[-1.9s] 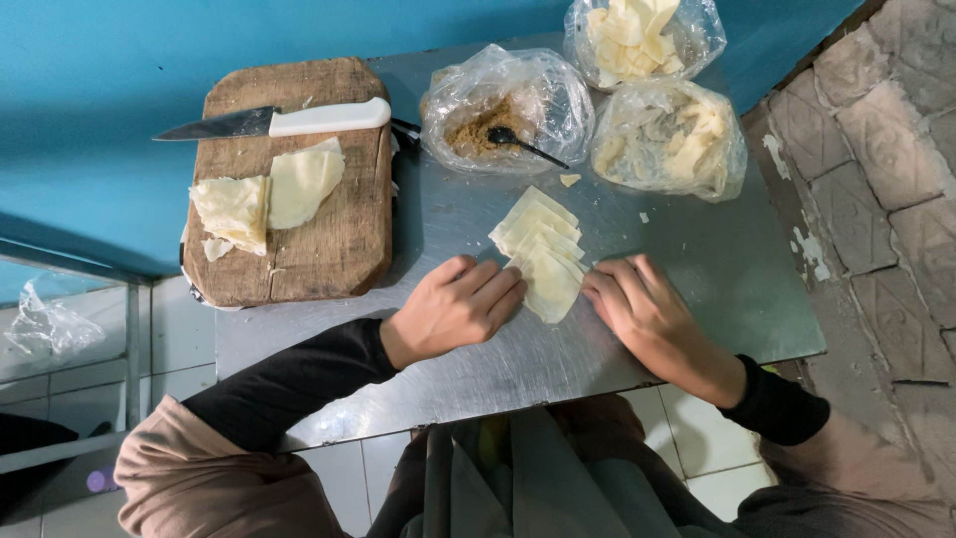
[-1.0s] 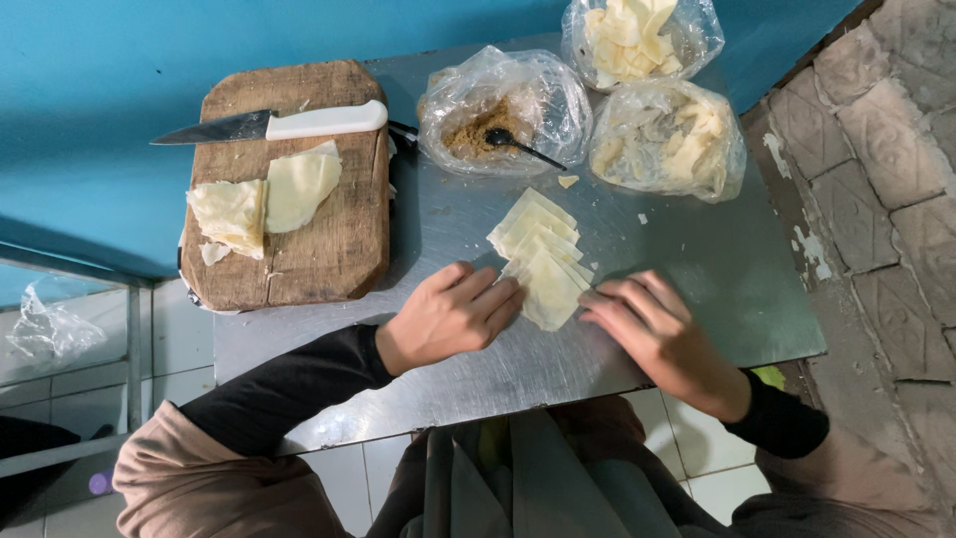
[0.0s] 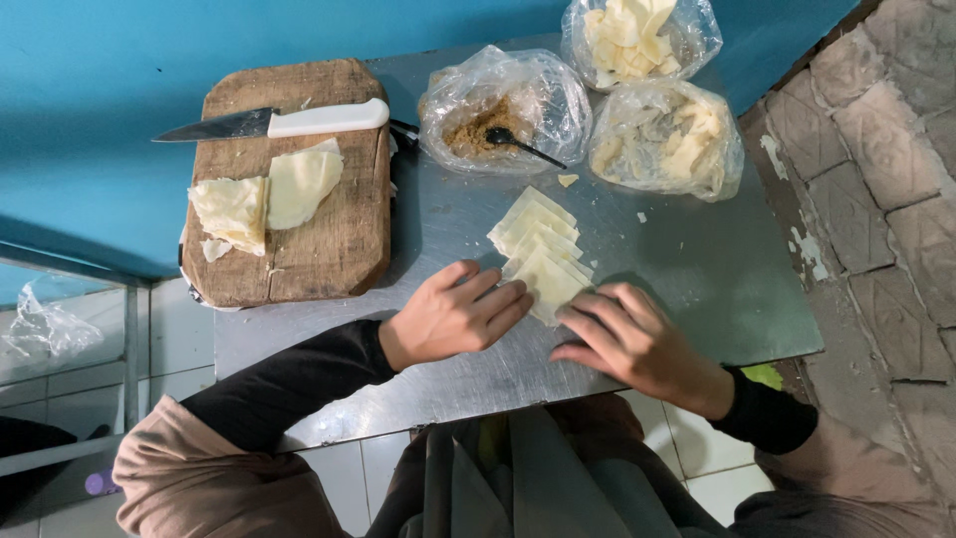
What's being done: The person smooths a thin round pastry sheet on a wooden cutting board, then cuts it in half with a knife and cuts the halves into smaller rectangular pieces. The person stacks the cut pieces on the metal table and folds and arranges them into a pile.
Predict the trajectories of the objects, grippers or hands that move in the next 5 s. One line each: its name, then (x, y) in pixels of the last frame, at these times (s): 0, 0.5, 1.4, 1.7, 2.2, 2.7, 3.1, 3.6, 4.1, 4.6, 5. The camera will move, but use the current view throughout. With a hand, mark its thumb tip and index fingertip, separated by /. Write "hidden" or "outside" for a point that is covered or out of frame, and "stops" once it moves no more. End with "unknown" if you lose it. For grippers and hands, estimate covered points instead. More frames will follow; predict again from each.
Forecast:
thin pale pastry piece with a rounded edge: (302, 184) (302, 184) (302, 184) (302, 184) (296, 181) (300, 124) (453, 157) (584, 308) (552, 296) (553, 303) (552, 308)
left hand: (500, 309)/(526, 290) (503, 310)/(529, 291) (536, 368)/(523, 311) (530, 362)/(518, 314) (529, 355)/(518, 312) (527, 350)/(516, 311) (523, 332)/(525, 300) (564, 315)/(571, 265) (522, 300)/(538, 284) (511, 318)/(530, 306) (505, 317)/(524, 305)
right hand: (563, 347)/(565, 313) (574, 338)/(566, 320) (486, 255)/(465, 238) (312, 213)/(296, 192) (273, 153)/(278, 143) (292, 89)/(287, 90) (480, 128)/(462, 122) (591, 307)/(570, 273) (586, 311)/(568, 293) (601, 338)/(578, 323) (604, 341)/(578, 327)

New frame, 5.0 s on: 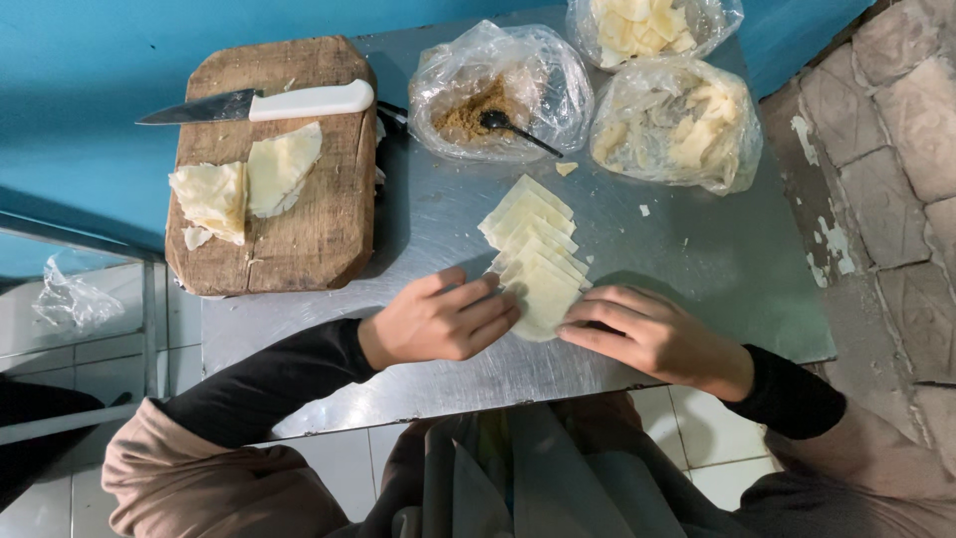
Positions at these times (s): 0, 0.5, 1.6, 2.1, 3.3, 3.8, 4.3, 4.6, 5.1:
left hand: (489, 316)/(509, 305) (492, 319)/(525, 298) (496, 332)/(525, 301) stops
right hand: (593, 345)/(565, 329) (578, 355)/(561, 327) (710, 163)/(696, 121) (687, 176)/(673, 157) (703, 154)/(665, 147) (582, 233)/(529, 249) (592, 257)/(532, 263) (600, 258)/(545, 259) (588, 250)/(543, 258)

